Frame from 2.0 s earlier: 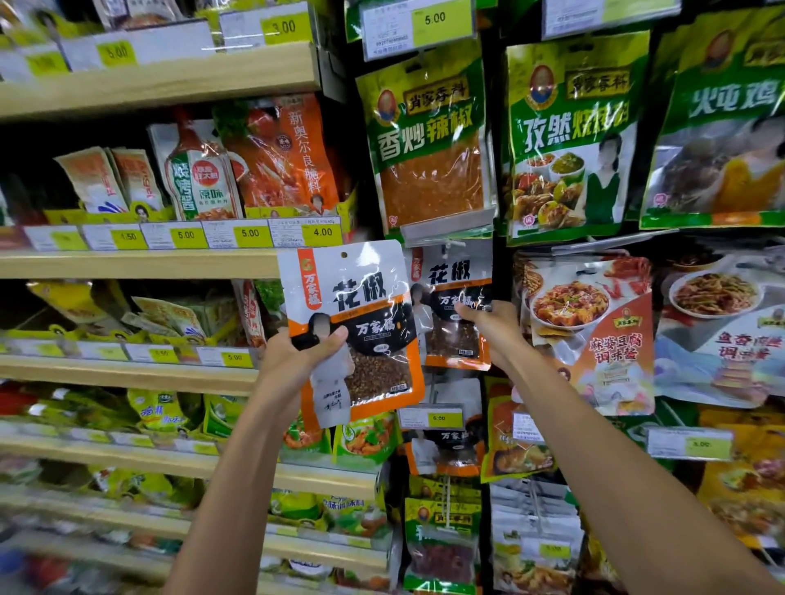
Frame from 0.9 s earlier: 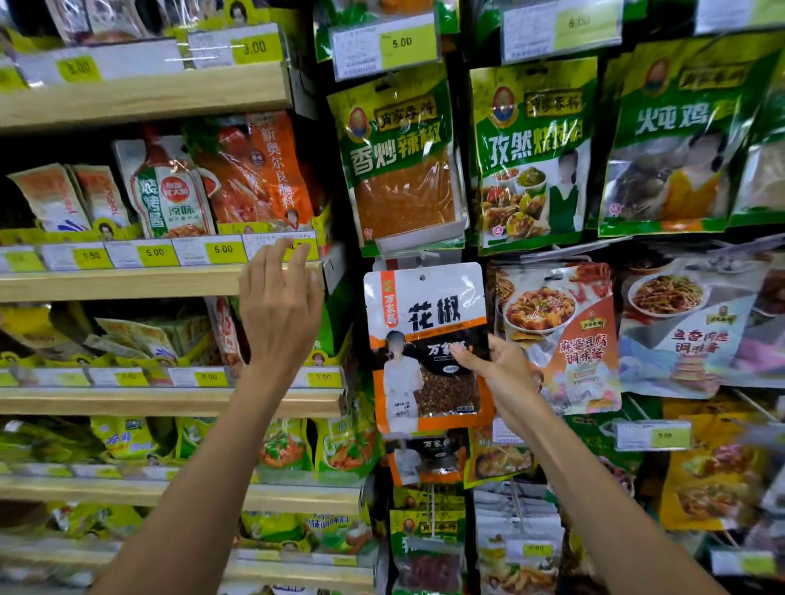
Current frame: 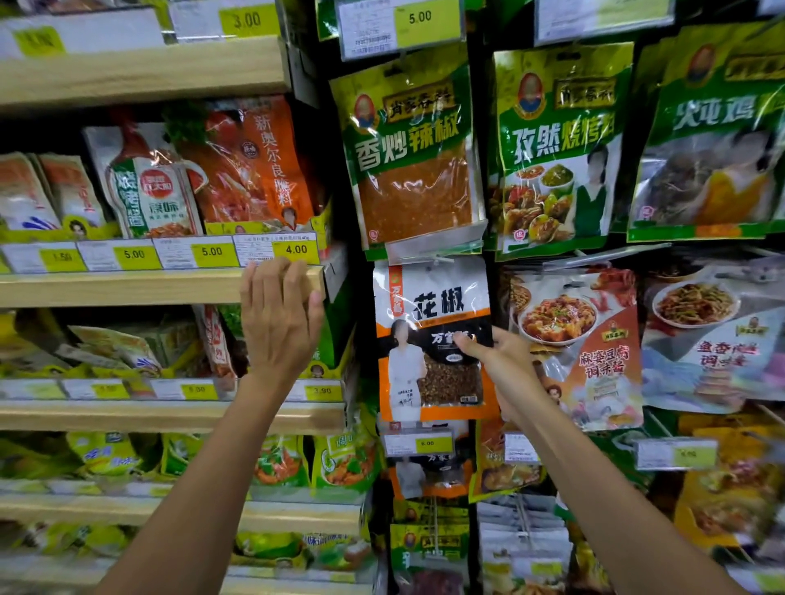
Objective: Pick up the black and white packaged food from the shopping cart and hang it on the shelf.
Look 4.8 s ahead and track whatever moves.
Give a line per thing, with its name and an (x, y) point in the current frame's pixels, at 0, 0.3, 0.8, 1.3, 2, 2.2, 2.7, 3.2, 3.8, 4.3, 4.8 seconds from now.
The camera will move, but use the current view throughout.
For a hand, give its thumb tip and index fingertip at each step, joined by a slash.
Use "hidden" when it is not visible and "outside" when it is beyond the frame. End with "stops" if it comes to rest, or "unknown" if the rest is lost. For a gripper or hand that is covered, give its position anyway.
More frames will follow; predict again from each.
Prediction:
black and white peppercorn packet: (435, 340) (432, 323) (446, 304) stops
left hand: (308, 281)/(294, 261) (309, 282)/(295, 265) (407, 358)/(400, 342) outside outside outside outside outside outside outside outside
right hand: (452, 332)/(451, 328) (447, 317)/(452, 319) (530, 395)/(525, 382) outside outside outside outside outside outside outside outside

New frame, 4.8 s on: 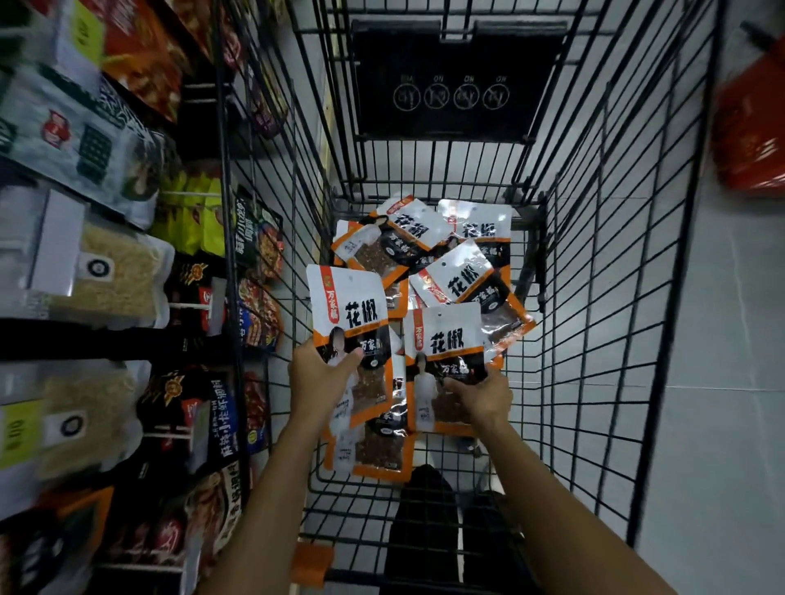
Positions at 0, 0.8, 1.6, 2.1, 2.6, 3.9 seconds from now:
black and white peppercorn packet: (445, 368) outside hidden hidden hidden hidden
right hand: (443, 380)/(465, 372) outside/(458, 505) unknown

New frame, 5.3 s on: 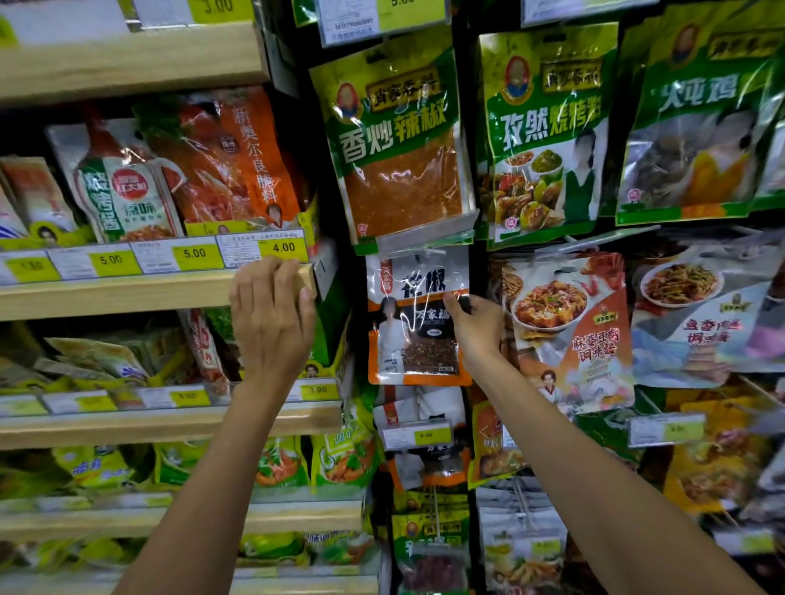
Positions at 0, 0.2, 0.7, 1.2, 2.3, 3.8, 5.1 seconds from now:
black and white peppercorn packet: (420, 317) (422, 314) (436, 314) stops
left hand: (297, 280)/(288, 261) (297, 282)/(287, 261) (491, 392)/(486, 384) outside outside outside outside
right hand: (446, 292)/(444, 314) (451, 295)/(458, 310) (612, 430)/(601, 414) outside outside outside outside

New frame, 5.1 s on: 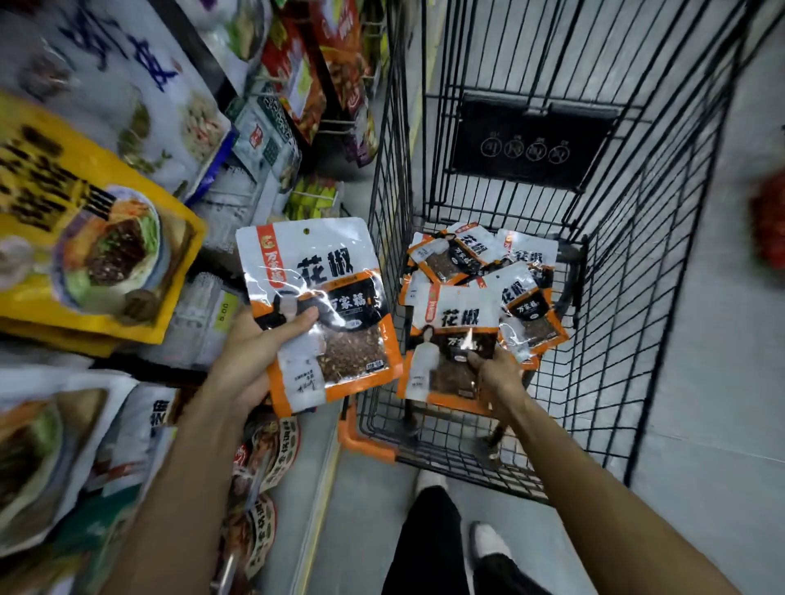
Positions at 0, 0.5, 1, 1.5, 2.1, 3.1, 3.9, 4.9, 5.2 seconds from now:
black and white peppercorn packet: (320, 313) outside hidden hidden hidden hidden hidden hidden hidden
left hand: (317, 315)/(306, 295) (190, 496)/(156, 427) unknown

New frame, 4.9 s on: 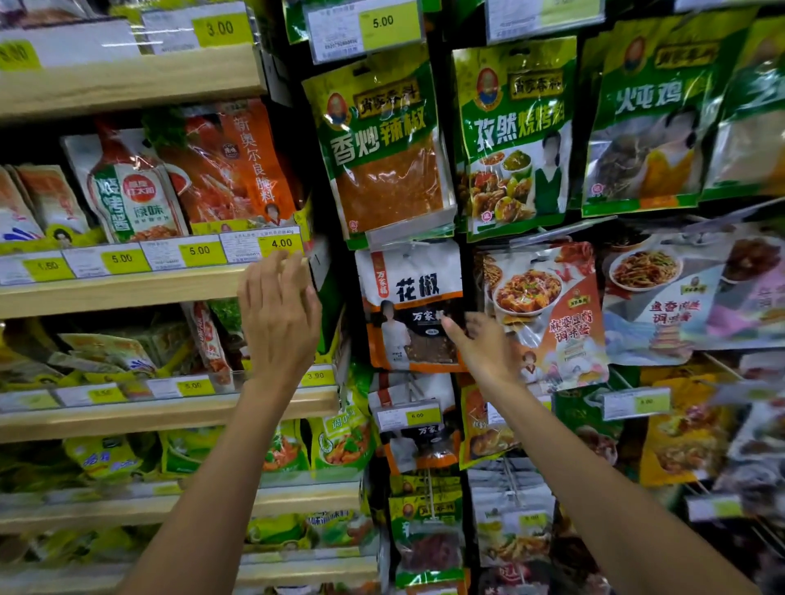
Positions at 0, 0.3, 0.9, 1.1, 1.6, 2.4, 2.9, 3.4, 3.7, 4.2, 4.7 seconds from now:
left hand: (302, 279)/(293, 255) (436, 368)/(429, 352) outside outside outside outside outside outside outside outside outside
right hand: (443, 317)/(457, 315) (588, 415)/(575, 412) outside outside outside outside outside outside outside outside outside

